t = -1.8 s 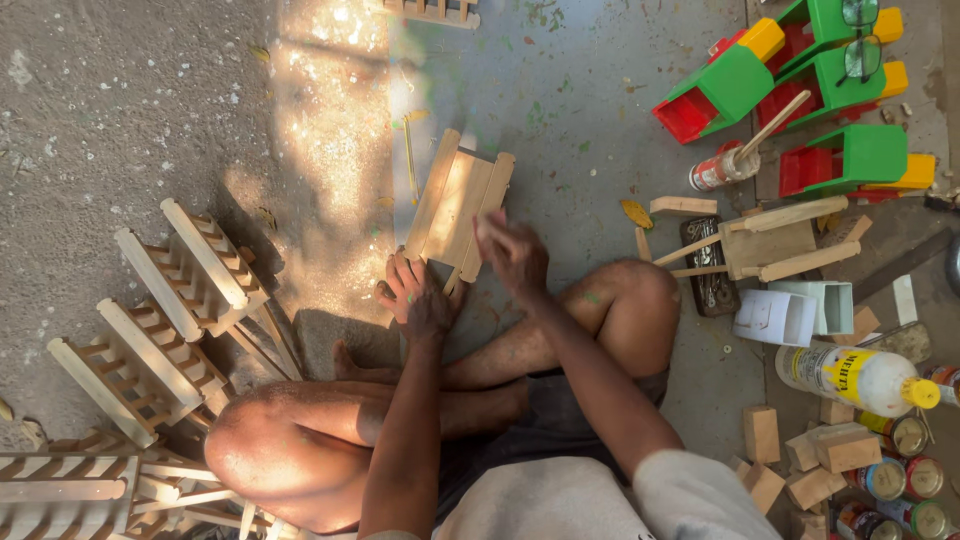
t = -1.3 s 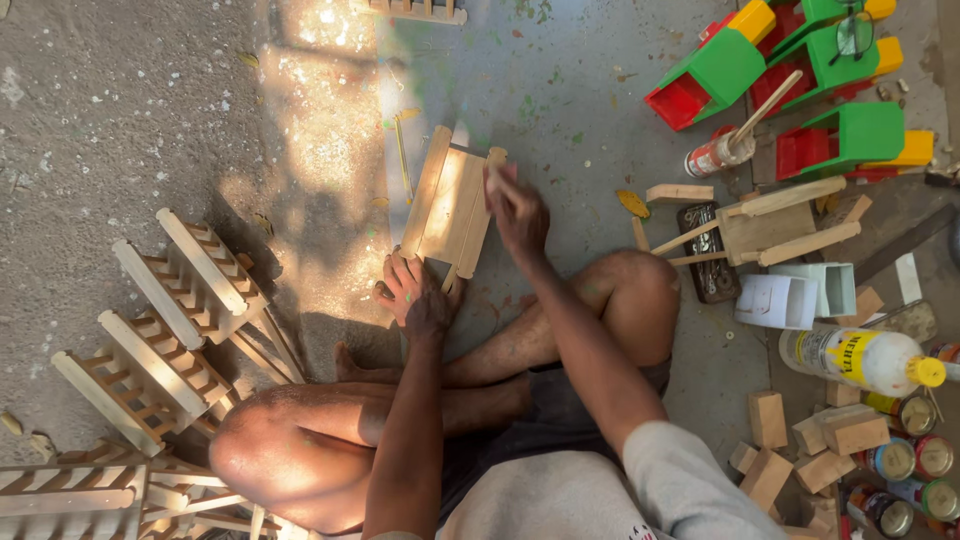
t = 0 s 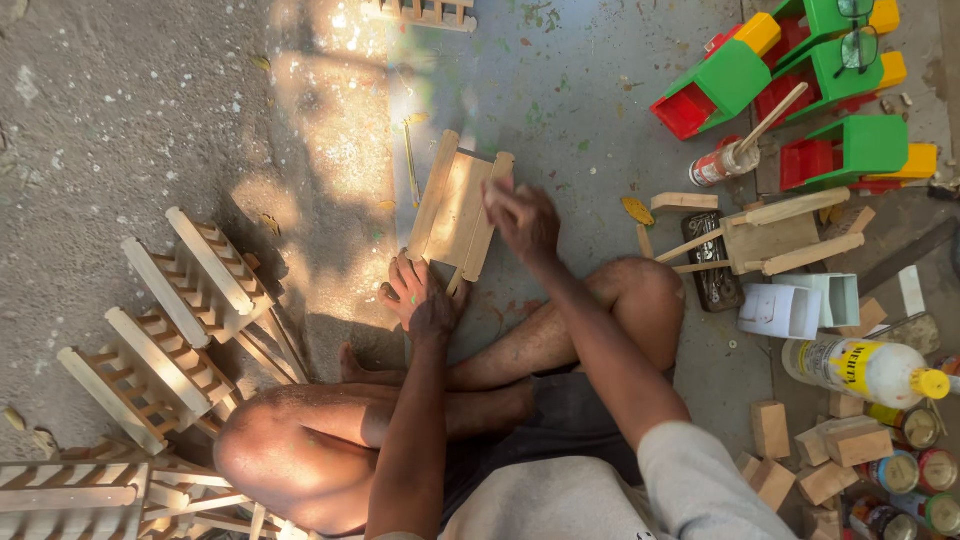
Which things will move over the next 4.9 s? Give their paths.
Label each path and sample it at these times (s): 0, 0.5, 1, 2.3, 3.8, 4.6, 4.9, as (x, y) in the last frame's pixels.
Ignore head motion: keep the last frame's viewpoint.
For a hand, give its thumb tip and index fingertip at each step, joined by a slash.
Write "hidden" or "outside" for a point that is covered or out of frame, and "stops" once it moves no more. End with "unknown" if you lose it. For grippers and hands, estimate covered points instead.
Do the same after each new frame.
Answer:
piece of sandpaper: (495, 192) (486, 227) (499, 208) (487, 209) (473, 256) (486, 223) (476, 260)
right hand: (488, 201)/(491, 198) (485, 232)/(484, 220) (493, 225)/(488, 210) (478, 223)/(476, 210) (472, 255)/(466, 242) (479, 233)/(473, 216) (474, 289)/(464, 241)

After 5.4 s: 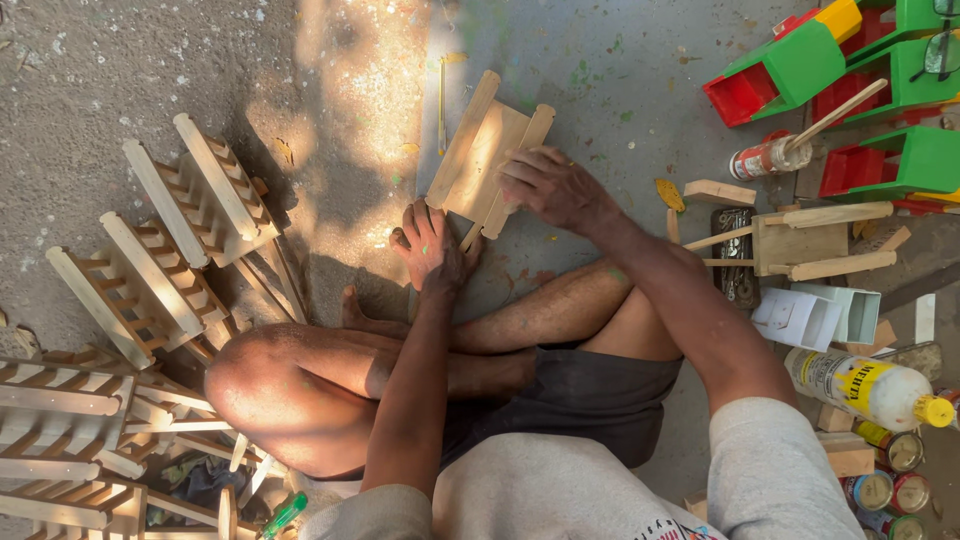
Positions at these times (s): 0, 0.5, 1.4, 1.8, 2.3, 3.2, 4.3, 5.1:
piece of sandpaper: (511, 183) (525, 150) (534, 117) (525, 142) (517, 172) (530, 165) (551, 141) (546, 111)
right hand: (510, 200)/(503, 181) (524, 170)/(517, 157) (530, 138)/(524, 122) (517, 159)/(521, 128) (515, 182)/(517, 156) (519, 167)/(537, 139) (568, 137)/(556, 118) (552, 119)/(553, 93)

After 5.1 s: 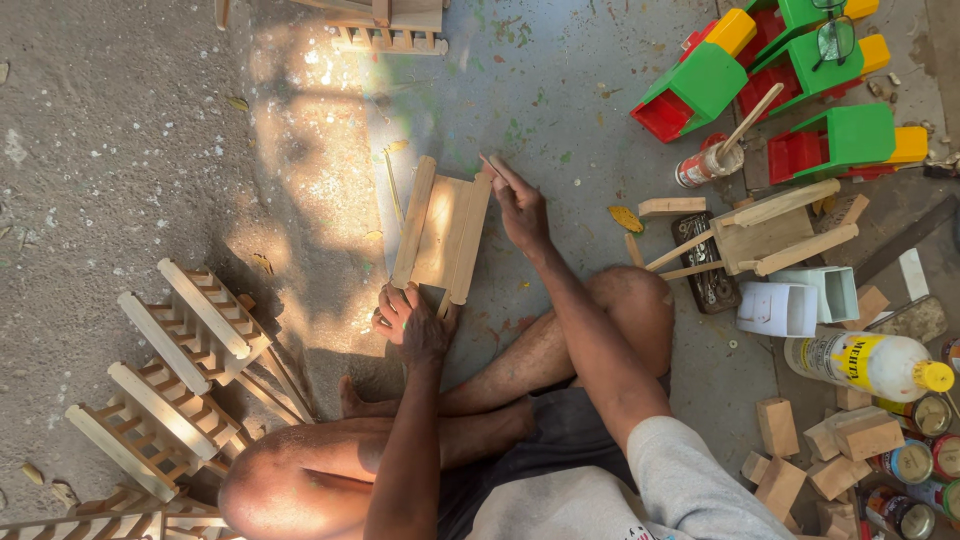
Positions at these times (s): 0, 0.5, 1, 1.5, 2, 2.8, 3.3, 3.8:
piece of sandpaper: (490, 170) (481, 186) (479, 173) (493, 181) (501, 177) (483, 169) (486, 167) (489, 209)
right hand: (497, 176)/(493, 151) (483, 199)/(483, 172) (486, 178)/(474, 160) (499, 181)/(486, 164) (503, 174)/(489, 166) (487, 172)/(473, 167) (489, 172)/(474, 170) (485, 226)/(488, 198)

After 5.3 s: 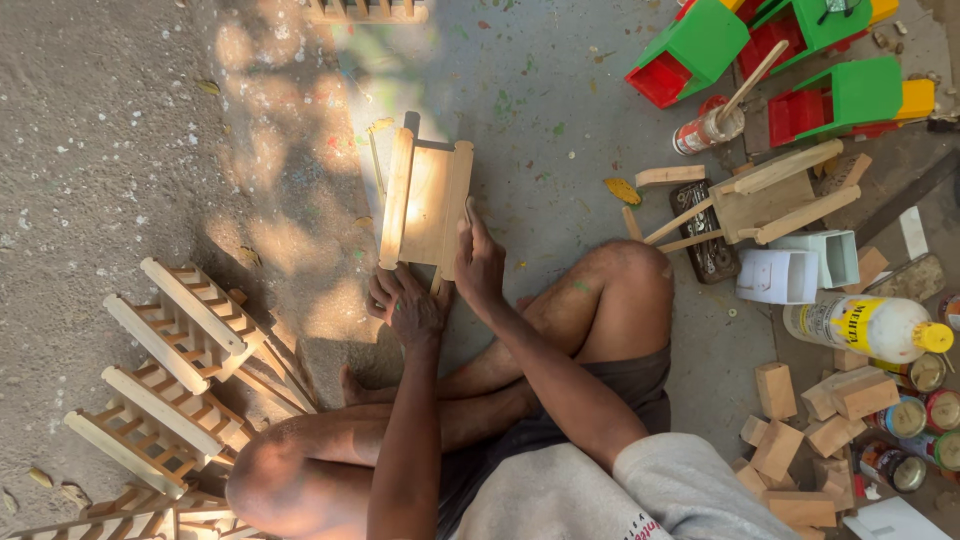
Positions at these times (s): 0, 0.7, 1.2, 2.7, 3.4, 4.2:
wooden toy cart: (426, 206) (427, 202) (429, 201) (437, 195) stops
piece of sandpaper: (470, 213) (465, 253) (474, 239) (461, 208) (467, 220) (462, 245)
right hand: (462, 227)/(470, 205) (464, 262)/(466, 245) (483, 258)/(469, 230) (465, 217)/(452, 217) (470, 240)/(455, 231) (477, 265)/(453, 250)

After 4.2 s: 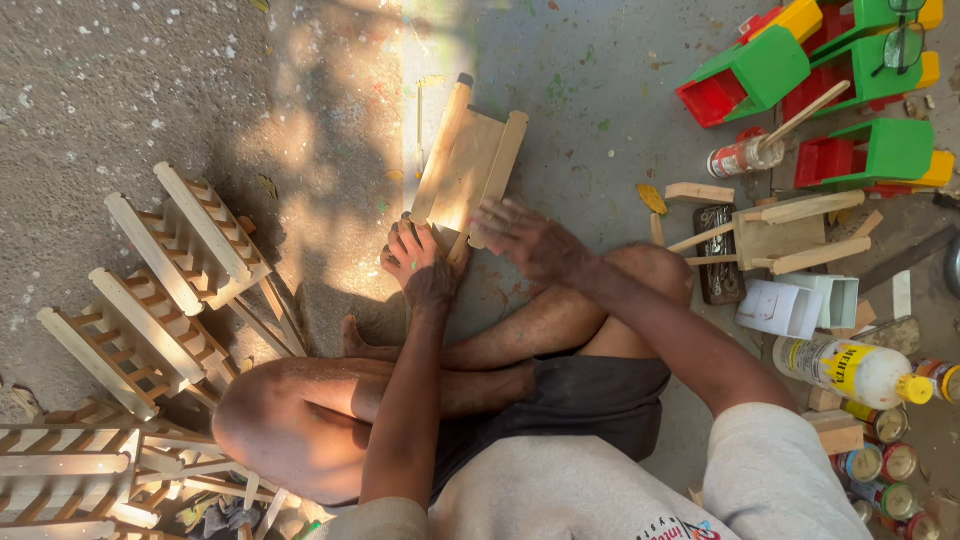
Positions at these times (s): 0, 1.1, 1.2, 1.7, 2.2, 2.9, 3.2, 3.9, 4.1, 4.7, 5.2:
piece of sandpaper: (486, 220) (471, 257) (472, 240) (464, 251) (475, 246) (485, 228) (483, 228) (494, 234) (498, 237) (483, 226) (487, 224)
left hand: (468, 247)/(417, 221) (452, 233)/(416, 217) (440, 233)/(413, 216) (448, 235)/(413, 214) (449, 243)/(415, 213) (464, 235)/(414, 216) (441, 225)/(410, 212) (468, 247)/(420, 220) stops
right hand: (496, 243)/(476, 224) (485, 278)/(464, 263) (490, 263)/(462, 249) (479, 270)/(455, 261) (467, 250)/(480, 242) (480, 258)/(510, 248) (486, 248)/(498, 235) (491, 272)/(514, 259) (486, 268)/(492, 255) (483, 255)/(500, 239) (491, 244)/(495, 227)

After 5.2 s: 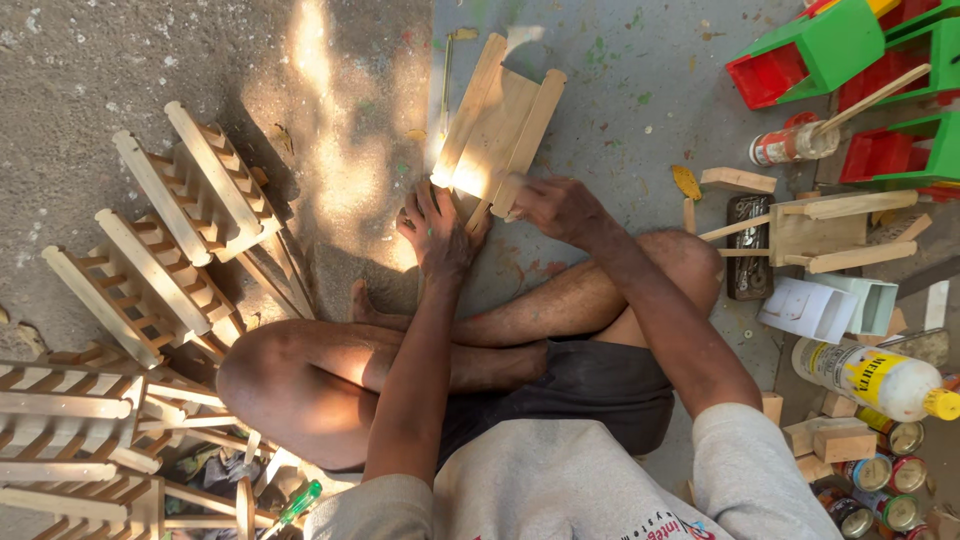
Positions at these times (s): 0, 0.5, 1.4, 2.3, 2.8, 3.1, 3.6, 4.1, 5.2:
wooden toy cart: (498, 127) (499, 123) (502, 125) (501, 125) (498, 129) (497, 131) (491, 134) (484, 133) (477, 124)
piece of sandpaper: (510, 195) (493, 206) (507, 222) (503, 182) (527, 132) (523, 146) (532, 117) (527, 121) (519, 141)
right hand: (512, 217)/(519, 199) (497, 219)/(485, 207) (525, 240)/(506, 231) (510, 198)/(499, 195) (517, 160)/(526, 148) (524, 165)/(511, 156) (536, 143)/(517, 122) (519, 151)/(518, 122) (510, 169)/(518, 135)

